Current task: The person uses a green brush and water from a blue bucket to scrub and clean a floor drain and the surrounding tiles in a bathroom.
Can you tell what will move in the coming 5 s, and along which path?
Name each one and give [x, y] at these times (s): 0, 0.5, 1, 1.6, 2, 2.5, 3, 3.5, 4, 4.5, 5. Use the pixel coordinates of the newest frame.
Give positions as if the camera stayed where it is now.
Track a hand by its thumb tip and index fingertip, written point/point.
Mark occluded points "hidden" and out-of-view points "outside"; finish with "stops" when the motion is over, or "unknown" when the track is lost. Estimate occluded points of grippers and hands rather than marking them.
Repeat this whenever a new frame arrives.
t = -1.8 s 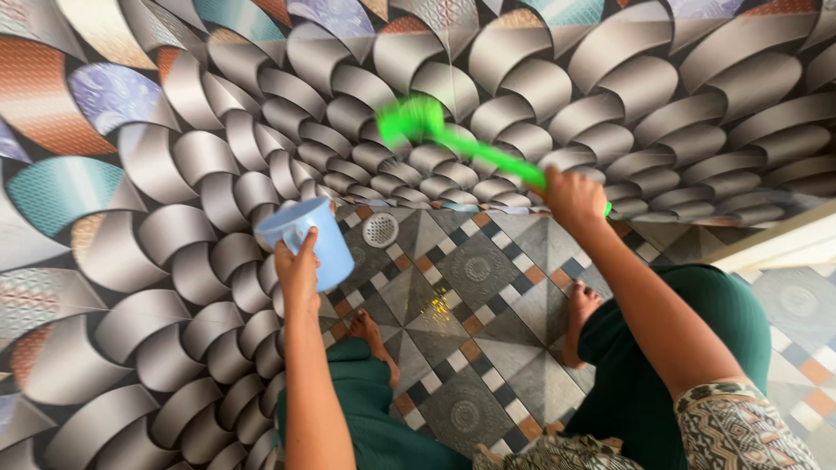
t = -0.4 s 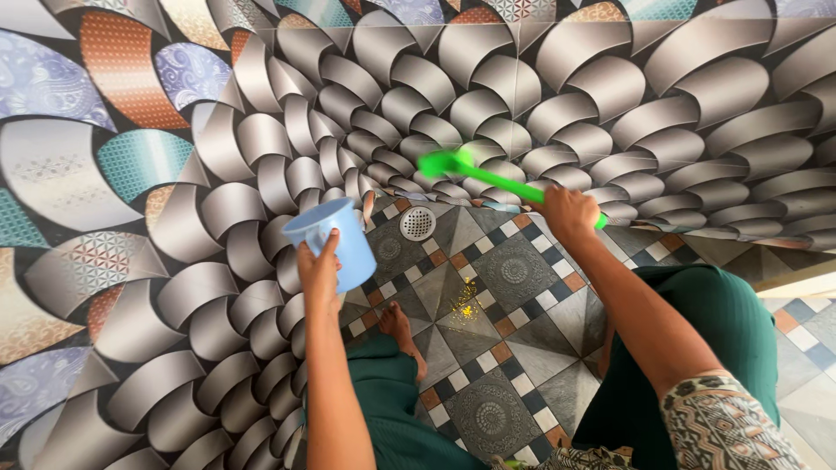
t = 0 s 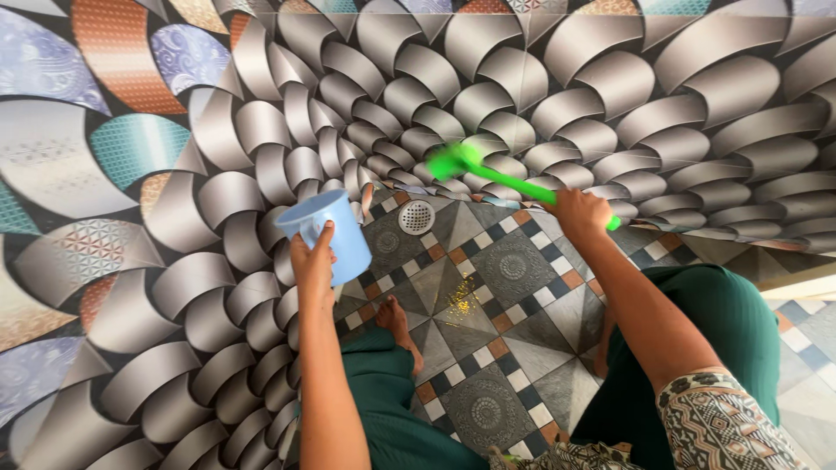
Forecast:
light blue plastic mug: [327, 236] [340, 229] [355, 222] [356, 230] [359, 230] [406, 251] [427, 277] [431, 286] stops
green long-handled scrub brush: [517, 185] [553, 195] [560, 189] [553, 202] [582, 297] [546, 276] [557, 297] [549, 286] [551, 294] stops
left hand: [329, 223]/[322, 225] [345, 217]/[335, 218] [362, 209]/[354, 212] [363, 214]/[357, 219] [370, 212]/[360, 220] [419, 250]/[405, 236] [429, 280]/[416, 268] [435, 281]/[424, 269] stops
right hand: [541, 204]/[566, 202] [578, 218]/[610, 222] [587, 214]/[618, 217] [611, 230]/[618, 217] [623, 293]/[619, 284] [588, 282]/[573, 272] [583, 286]/[568, 279] [577, 283]/[566, 280] [576, 286]/[571, 283] stops

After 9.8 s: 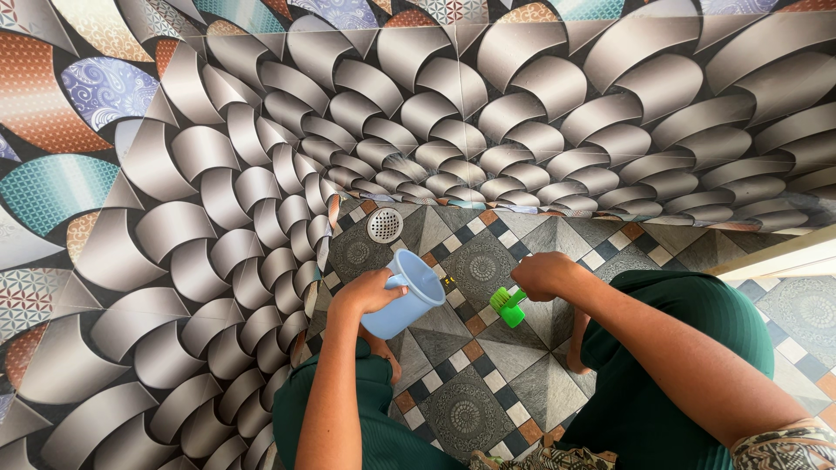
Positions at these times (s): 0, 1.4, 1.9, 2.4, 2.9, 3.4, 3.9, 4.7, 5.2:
light blue plastic mug: [401, 294] [401, 293] [401, 293] [402, 294] [402, 295] [402, 292] [404, 290] [384, 293] [395, 290]
green long-handled scrub brush: [516, 299] [512, 301] [511, 299] [512, 299] [513, 300] [516, 297] [535, 287] [417, 181] [471, 195]

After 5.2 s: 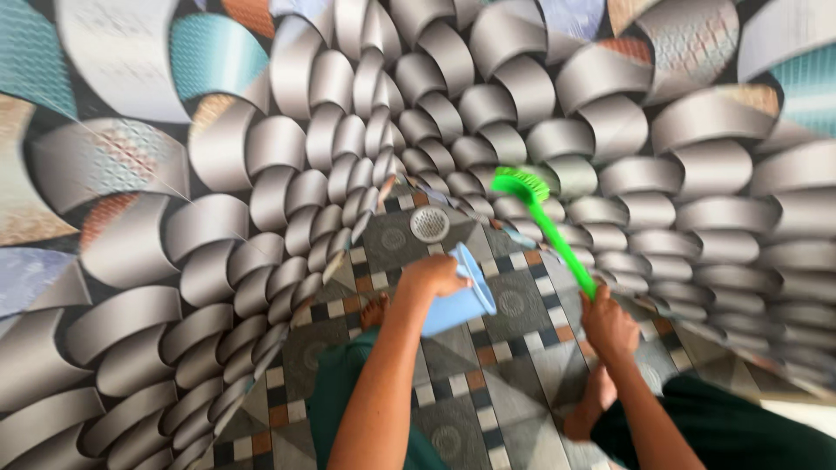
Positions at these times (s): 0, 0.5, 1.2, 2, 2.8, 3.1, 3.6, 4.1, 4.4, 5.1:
light blue plastic mug: [448, 292] [434, 281] [424, 279] [428, 285] [430, 286] [439, 303] [431, 289] [441, 292] [429, 292] [445, 293]
green long-handled scrub brush: [554, 238] [530, 218] [509, 209] [518, 224] [533, 236] [537, 236] [534, 237] [494, 200] [537, 242] [523, 238]
left hand: [471, 286]/[451, 276] [465, 280]/[448, 270] [455, 282]/[437, 276] [462, 286]/[447, 280] [463, 289]/[450, 281] [468, 295]/[453, 287] [464, 290]/[452, 283] [474, 291]/[457, 288] [459, 290]/[444, 286] [477, 293]/[462, 288]
right hand: [581, 296]/[602, 295] [558, 269]/[574, 273] [537, 258]/[554, 262] [542, 279]/[558, 286] [555, 290]/[571, 295] [558, 289]/[574, 296] [553, 292]/[568, 297] [516, 242]/[533, 247] [561, 292]/[577, 300] [547, 283]/[563, 291]

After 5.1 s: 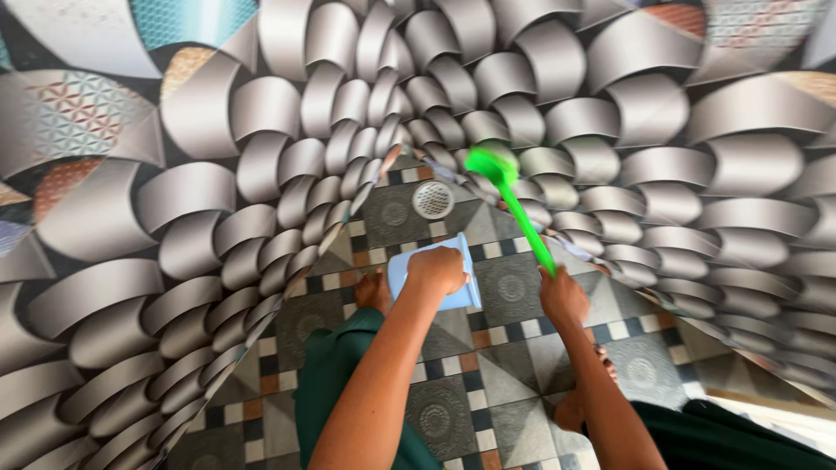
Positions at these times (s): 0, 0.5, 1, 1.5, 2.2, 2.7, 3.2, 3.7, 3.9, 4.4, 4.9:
light blue plastic mug: [434, 275] [440, 276] [429, 276] [419, 261] [419, 273] [431, 284] [428, 254] [456, 287] [456, 266] [451, 276] [438, 272]
green long-handled scrub brush: [521, 221] [509, 203] [555, 255] [503, 200] [499, 203] [551, 250] [501, 203] [551, 242] [538, 231] [555, 230] [551, 213]
left hand: [468, 278]/[453, 271] [472, 277]/[456, 268] [458, 279]/[443, 272] [453, 270]/[438, 265] [453, 277]/[433, 274] [457, 282]/[439, 274] [459, 262]/[442, 254] [482, 283]/[464, 274] [481, 274]/[460, 263] [478, 272]/[458, 263] [466, 274]/[448, 263]
right hand: [542, 269]/[558, 278] [528, 247]/[544, 253] [563, 304]/[579, 315] [522, 247]/[539, 254] [516, 241]/[533, 250] [562, 298]/[579, 308] [521, 242]/[537, 248] [567, 285]/[582, 295] [555, 272]/[572, 281] [574, 278]/[590, 289] [573, 238]/[600, 242]

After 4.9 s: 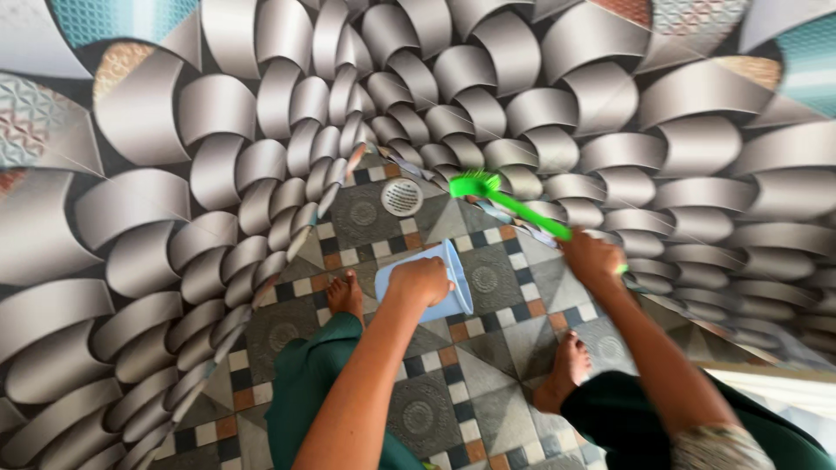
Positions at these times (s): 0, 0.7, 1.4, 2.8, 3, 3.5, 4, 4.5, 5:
light blue plastic mug: [423, 283] [411, 289] [409, 287] [385, 273] [395, 279] [409, 298] [481, 370] [507, 374] [538, 363]
green long-handled scrub brush: [532, 217] [473, 197] [509, 209] [422, 169] [489, 223] [524, 377] [503, 427] [502, 444] [507, 438]
left hand: [451, 284]/[432, 274] [441, 291]/[422, 278] [438, 290]/[422, 282] [418, 292]/[400, 285] [422, 292]/[403, 286] [422, 306]/[402, 290] [528, 404]/[478, 370] [507, 437]/[504, 384] [514, 443]/[529, 383]
right hand: [555, 240]/[581, 243] [490, 215]/[510, 217] [533, 229]/[555, 229] [447, 207]/[454, 206] [502, 251]/[524, 261] [508, 400]/[506, 403] [501, 427]/[487, 434] [550, 413]/[532, 414] [560, 373]/[559, 373]

